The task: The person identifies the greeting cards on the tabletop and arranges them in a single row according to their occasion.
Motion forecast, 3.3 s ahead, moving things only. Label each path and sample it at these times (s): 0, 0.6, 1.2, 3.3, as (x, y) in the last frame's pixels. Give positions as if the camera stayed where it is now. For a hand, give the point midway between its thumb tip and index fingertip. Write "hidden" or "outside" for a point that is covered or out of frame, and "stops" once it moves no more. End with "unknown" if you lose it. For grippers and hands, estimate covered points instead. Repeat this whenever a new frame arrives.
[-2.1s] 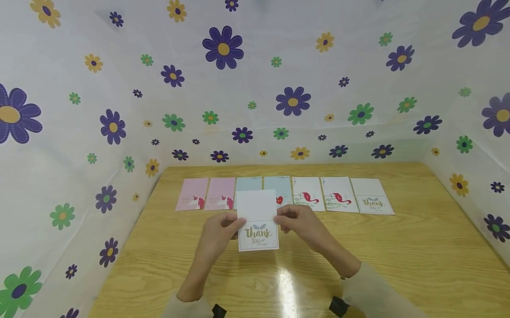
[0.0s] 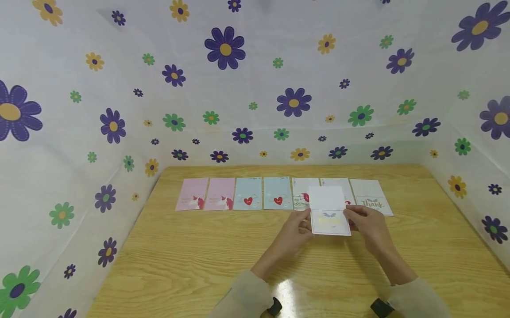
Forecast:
white thank-you card with gold lettering: (328, 210) (355, 203) (377, 192) hidden
left hand: (313, 220) (336, 212) (357, 204) unknown
right hand: (343, 208) (368, 202) (390, 193) unknown

